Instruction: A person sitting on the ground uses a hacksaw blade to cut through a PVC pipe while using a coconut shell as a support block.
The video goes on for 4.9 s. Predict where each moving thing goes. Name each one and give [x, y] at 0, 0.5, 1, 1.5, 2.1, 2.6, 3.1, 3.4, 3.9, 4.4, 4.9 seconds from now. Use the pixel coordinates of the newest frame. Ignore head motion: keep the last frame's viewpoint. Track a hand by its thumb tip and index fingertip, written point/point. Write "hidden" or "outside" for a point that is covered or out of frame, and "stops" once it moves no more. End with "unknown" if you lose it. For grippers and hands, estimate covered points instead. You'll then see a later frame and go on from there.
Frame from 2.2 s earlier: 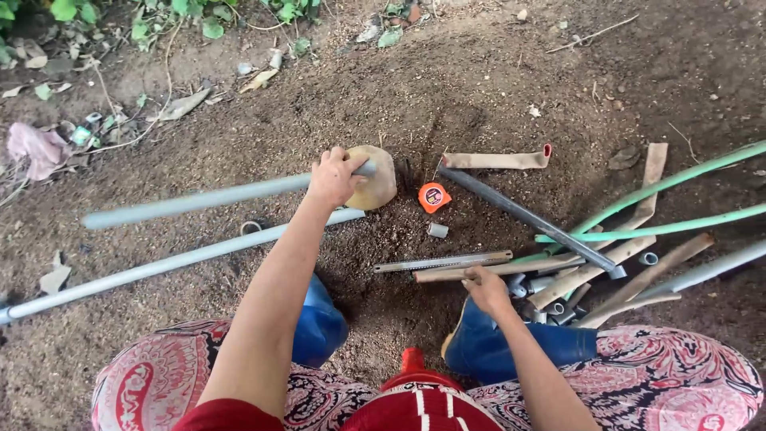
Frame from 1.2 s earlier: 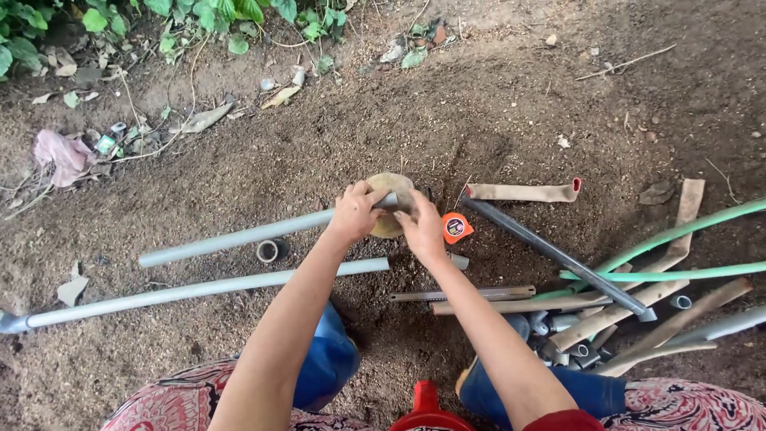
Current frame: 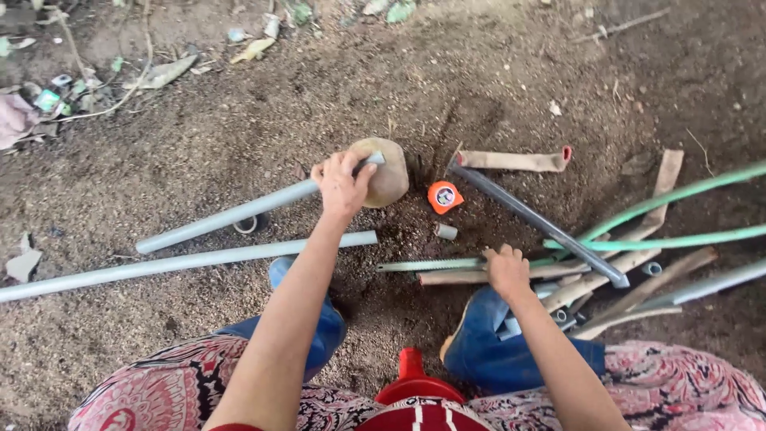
hacksaw blade: [445, 263] [478, 279] [475, 193] [399, 191] [400, 204] [401, 206] [396, 200] [401, 209] [397, 190] [400, 205] [400, 202]
right hand: [490, 265]/[486, 257] [498, 302]/[501, 293] [485, 263]/[493, 228] [415, 245]/[420, 219] [417, 252]/[416, 225] [418, 256]/[418, 231] [406, 239]/[405, 215] [411, 247]/[409, 225] [402, 225]/[403, 202] [408, 242]/[407, 219] [410, 242]/[409, 217]

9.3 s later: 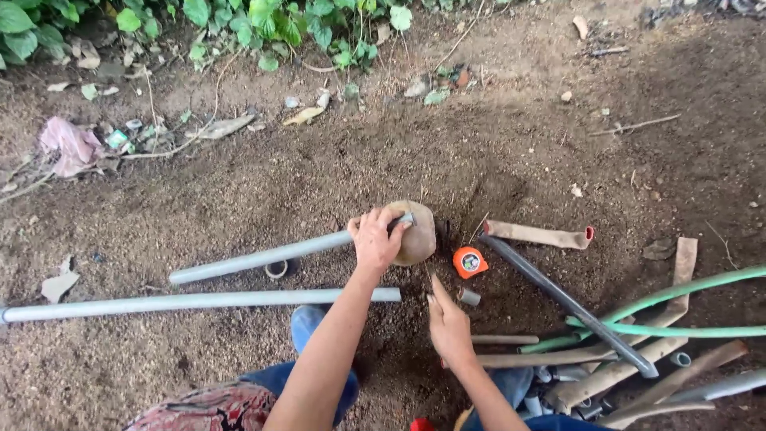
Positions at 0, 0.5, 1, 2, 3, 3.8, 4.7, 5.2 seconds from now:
right hand: [430, 306]/[435, 272] [429, 295]/[433, 276] [428, 300]/[430, 274] [423, 292]/[427, 265] [429, 297]/[430, 275] [425, 288]/[429, 264] [425, 289]/[428, 265] [432, 307]/[435, 278]

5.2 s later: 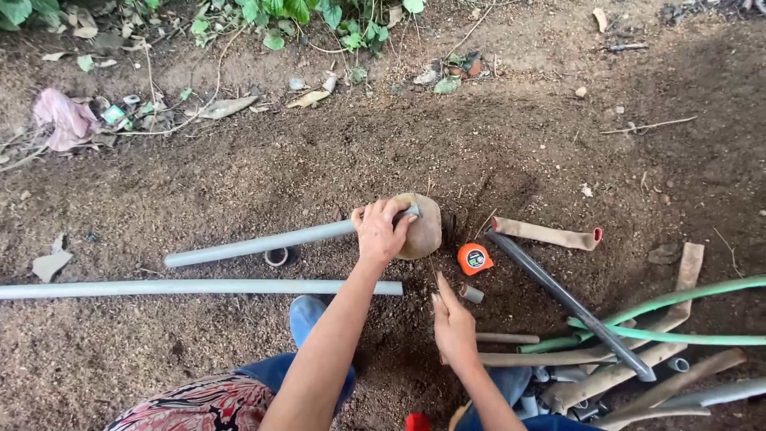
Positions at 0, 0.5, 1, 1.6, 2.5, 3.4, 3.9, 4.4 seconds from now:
hacksaw blade: [432, 261] [428, 244] [426, 247] [427, 240] [426, 237] [433, 255] [430, 242] [434, 257]
right hand: [437, 302]/[440, 273] [430, 286]/[434, 258] [430, 287]/[435, 259] [431, 278]/[434, 253] [428, 270]/[433, 247] [437, 300]/[439, 274] [433, 280]/[437, 257] [437, 299]/[440, 272]

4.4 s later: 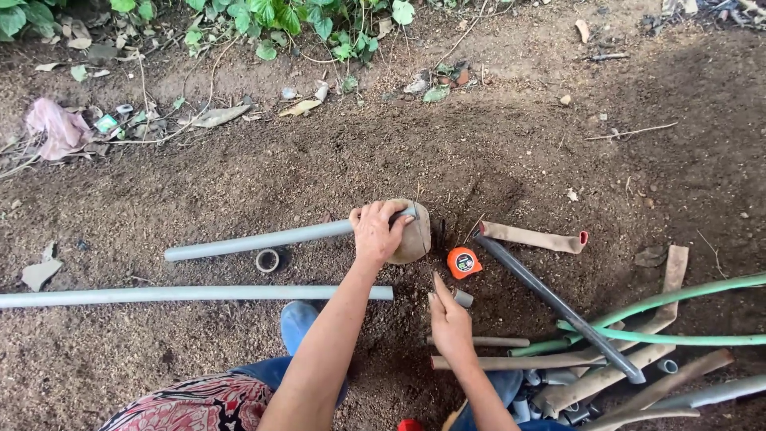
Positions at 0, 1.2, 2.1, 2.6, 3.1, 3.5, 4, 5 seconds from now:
hacksaw blade: [429, 260] [428, 258] [427, 249] [429, 256] [428, 255] [426, 242] [427, 250] [426, 242]
right hand: [431, 301]/[435, 275] [435, 304]/[436, 276] [433, 290]/[435, 264] [434, 302]/[437, 275] [430, 299]/[434, 271] [429, 280]/[434, 256] [432, 289]/[435, 264] [430, 278]/[432, 254]

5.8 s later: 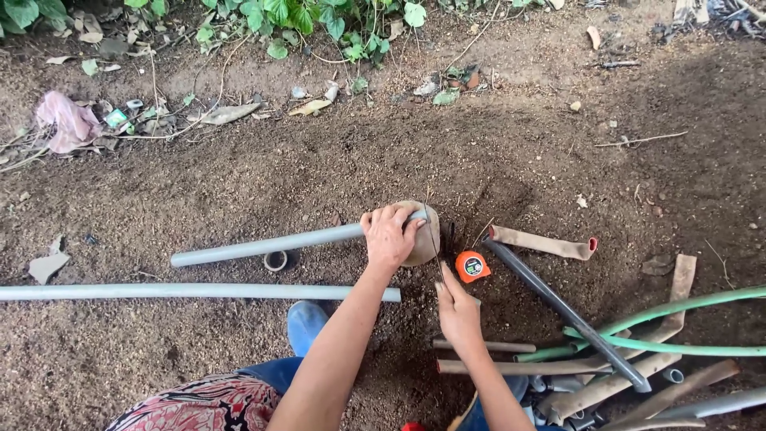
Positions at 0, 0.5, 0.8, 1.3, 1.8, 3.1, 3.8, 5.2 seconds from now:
hacksaw blade: [436, 249] [440, 265] [440, 263] [437, 254] [436, 247] [438, 252] [438, 254] [438, 259]
right hand: [439, 290]/[443, 265] [444, 311]/[447, 285] [444, 308]/[448, 280] [441, 300]/[444, 271] [438, 284]/[440, 261] [440, 297]/[444, 270] [442, 297]/[446, 272] [442, 302]/[445, 277]

